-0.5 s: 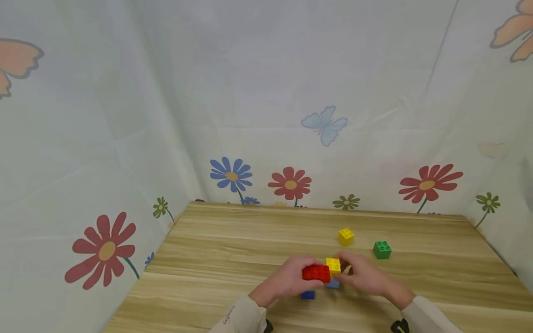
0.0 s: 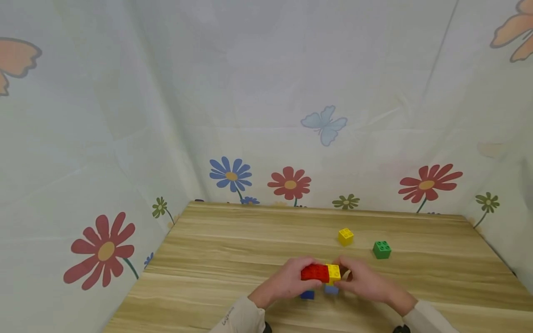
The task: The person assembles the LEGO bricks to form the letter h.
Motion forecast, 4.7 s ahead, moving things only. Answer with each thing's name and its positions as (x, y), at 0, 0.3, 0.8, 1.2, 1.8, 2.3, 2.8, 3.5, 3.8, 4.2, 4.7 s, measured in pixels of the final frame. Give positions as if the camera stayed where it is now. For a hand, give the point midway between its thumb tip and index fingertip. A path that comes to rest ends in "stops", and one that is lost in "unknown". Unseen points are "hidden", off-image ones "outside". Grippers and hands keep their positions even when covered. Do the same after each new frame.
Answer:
right hand: (324, 273) (323, 275) (320, 277) (320, 278) (320, 279) (321, 279) (322, 281) (322, 282) (323, 283) (338, 273) (362, 249)

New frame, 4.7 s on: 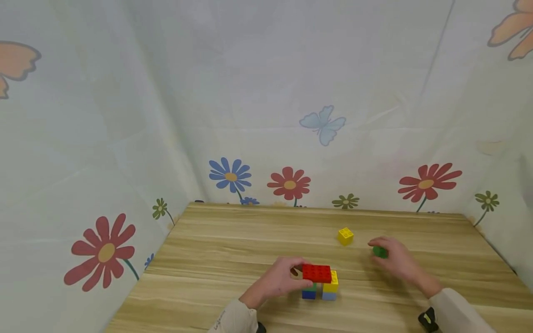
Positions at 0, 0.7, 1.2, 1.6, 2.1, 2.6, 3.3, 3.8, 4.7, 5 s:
green square brick: (381, 251) (382, 248) (381, 251) (377, 256) (367, 255) (354, 253) (332, 259) (320, 263) (315, 264) (315, 264)
right hand: (361, 248) (369, 245) (368, 248) (365, 251) (355, 251) (342, 249) (321, 255) (309, 261) (307, 263) (306, 263)

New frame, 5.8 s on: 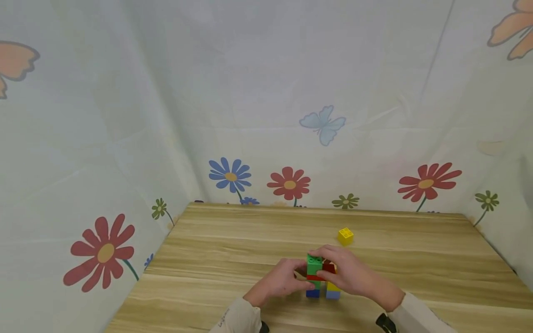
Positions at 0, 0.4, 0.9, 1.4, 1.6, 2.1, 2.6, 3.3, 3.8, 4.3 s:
right hand: (306, 263) (306, 264) (306, 263) (307, 261) (309, 260) (331, 238) (338, 234) (337, 237) (337, 236) (338, 241)

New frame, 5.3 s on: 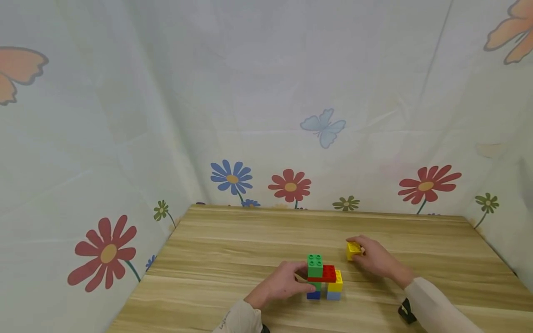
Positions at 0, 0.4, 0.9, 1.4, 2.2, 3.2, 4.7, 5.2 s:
yellow square brick: (354, 251) (353, 249) (351, 245) (343, 245) (324, 251) (316, 255) stops
right hand: (342, 245) (340, 244) (338, 241) (332, 240) (313, 248) (307, 253) stops

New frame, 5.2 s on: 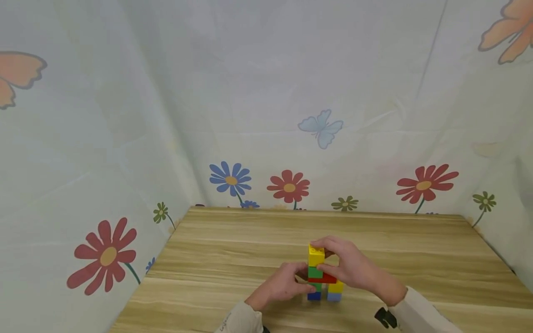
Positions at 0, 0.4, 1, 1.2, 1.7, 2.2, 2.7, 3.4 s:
red, green and dark blue brick stack: (317, 284) (317, 284) (317, 283) (317, 283) (317, 281) (317, 276) (316, 272) (314, 269)
yellow and light blue brick stack: (335, 291) (335, 291) (335, 291) (335, 291) (335, 289) (335, 282) (334, 279) (332, 275)
green square brick: (315, 272) (315, 272) (315, 272) (315, 272) (314, 267) (314, 253) (313, 245) (310, 243)
yellow square brick: (316, 255) (316, 256) (315, 256) (316, 256) (316, 250) (314, 235) (312, 230) (310, 230)
left hand: (310, 279) (310, 279) (311, 278) (311, 278) (312, 276) (310, 267) stops
right hand: (307, 255) (307, 257) (306, 256) (307, 256) (320, 255) (325, 268) (324, 267) (323, 264)

